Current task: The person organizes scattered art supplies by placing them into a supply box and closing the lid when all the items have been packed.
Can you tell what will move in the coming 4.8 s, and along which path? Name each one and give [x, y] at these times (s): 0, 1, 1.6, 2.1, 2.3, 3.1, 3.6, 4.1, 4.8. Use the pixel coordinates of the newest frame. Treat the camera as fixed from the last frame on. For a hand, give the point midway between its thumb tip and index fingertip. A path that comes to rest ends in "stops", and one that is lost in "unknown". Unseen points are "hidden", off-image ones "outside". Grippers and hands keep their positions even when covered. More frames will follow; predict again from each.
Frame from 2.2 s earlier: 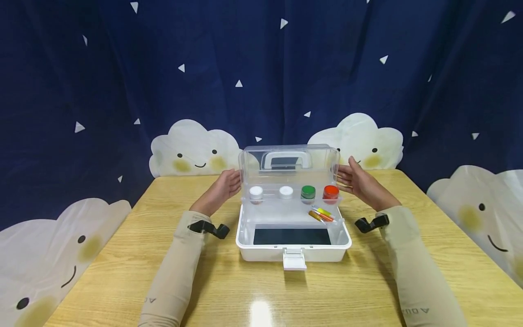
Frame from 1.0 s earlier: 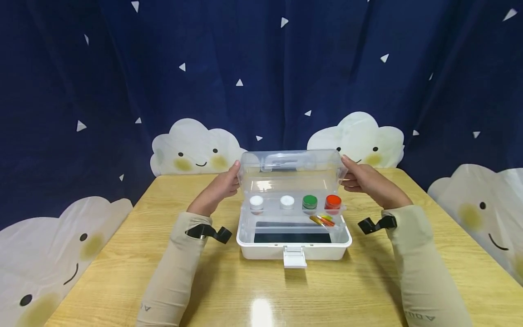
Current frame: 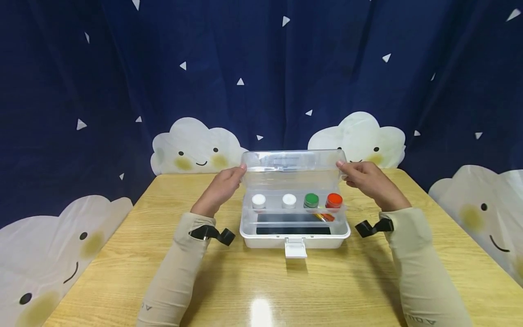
left hand: [249, 169] [254, 171] [255, 175] [255, 178] [255, 179] [254, 180] [257, 183] [258, 187] [258, 192]
right hand: [339, 168] [334, 172] [334, 175] [333, 177] [334, 177] [337, 176] [333, 182] [333, 185] [334, 190]

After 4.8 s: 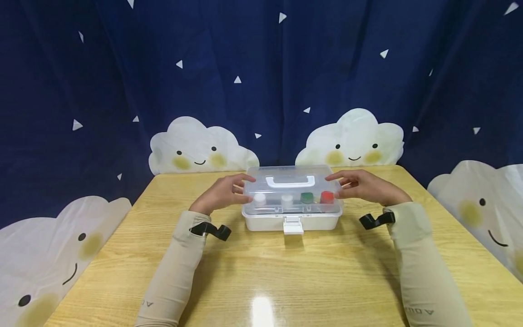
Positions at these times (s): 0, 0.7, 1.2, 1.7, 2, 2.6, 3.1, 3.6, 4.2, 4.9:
left hand: [256, 190] [256, 192] [256, 193] [256, 194] [256, 194] [257, 194] [270, 197] [288, 210] stops
right hand: [333, 187] [332, 189] [333, 190] [333, 191] [333, 190] [333, 190] [325, 190] [305, 207] [302, 213] [302, 213]

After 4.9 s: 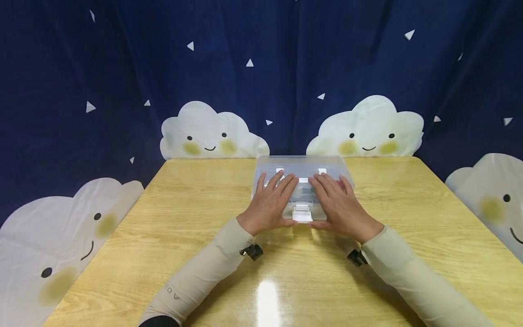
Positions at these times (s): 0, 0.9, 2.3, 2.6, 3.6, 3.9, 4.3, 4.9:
left hand: [298, 201] [299, 195] [300, 190] [300, 190] [301, 190] stops
right hand: [312, 204] [310, 197] [312, 191] [312, 192] [312, 194] stops

